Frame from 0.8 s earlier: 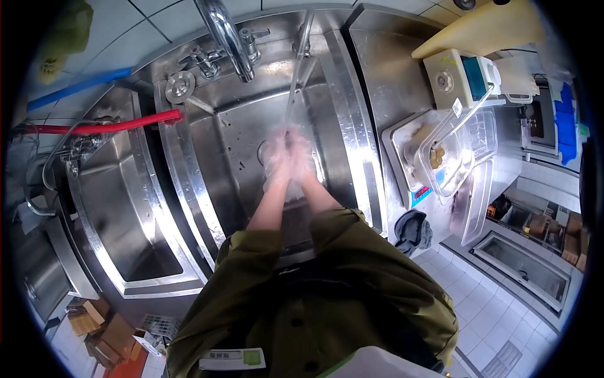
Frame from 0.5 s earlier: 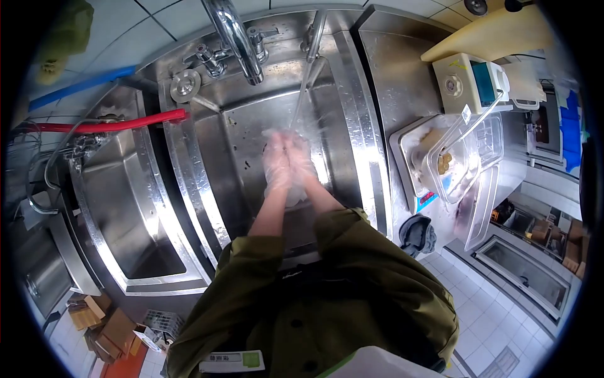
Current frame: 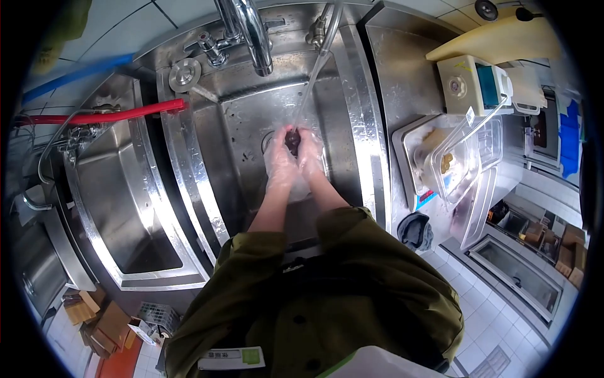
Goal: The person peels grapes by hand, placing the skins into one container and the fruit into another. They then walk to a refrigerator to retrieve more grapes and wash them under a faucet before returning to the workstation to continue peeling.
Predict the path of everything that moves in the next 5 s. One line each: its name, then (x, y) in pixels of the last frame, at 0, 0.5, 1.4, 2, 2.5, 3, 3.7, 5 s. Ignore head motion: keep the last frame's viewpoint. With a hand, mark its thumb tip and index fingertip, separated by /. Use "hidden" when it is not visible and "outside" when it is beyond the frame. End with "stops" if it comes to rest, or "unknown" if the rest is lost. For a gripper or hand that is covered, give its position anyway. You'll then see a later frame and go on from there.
handful of dark grapes: (293, 141) (295, 144) (276, 153) (425, 185) (481, 201) (484, 196) (488, 189) (488, 189)
left hand: (279, 128)/(286, 127) (282, 135)/(292, 126) (259, 146)/(267, 140) (408, 242)/(412, 230) (487, 201)/(484, 196) (499, 205)/(497, 203) (495, 215)/(493, 213) (493, 219)/(495, 213)
right hand: (301, 126)/(297, 125) (310, 127)/(303, 120) (294, 125)/(296, 114) (403, 247)/(403, 233) (500, 203)/(486, 194) (499, 209)/(496, 203) (497, 216)/(495, 213) (491, 217)/(490, 216)

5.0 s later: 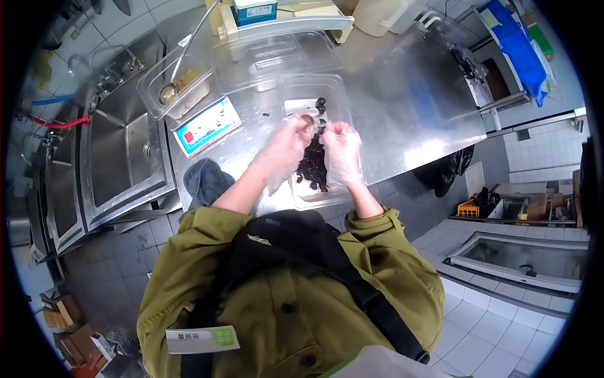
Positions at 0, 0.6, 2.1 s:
left hand: (306, 121)/(312, 115) (313, 131)/(314, 122) (295, 115)/(304, 108)
right hand: (325, 132)/(327, 131) (319, 131)/(326, 131) (339, 136)/(339, 140)

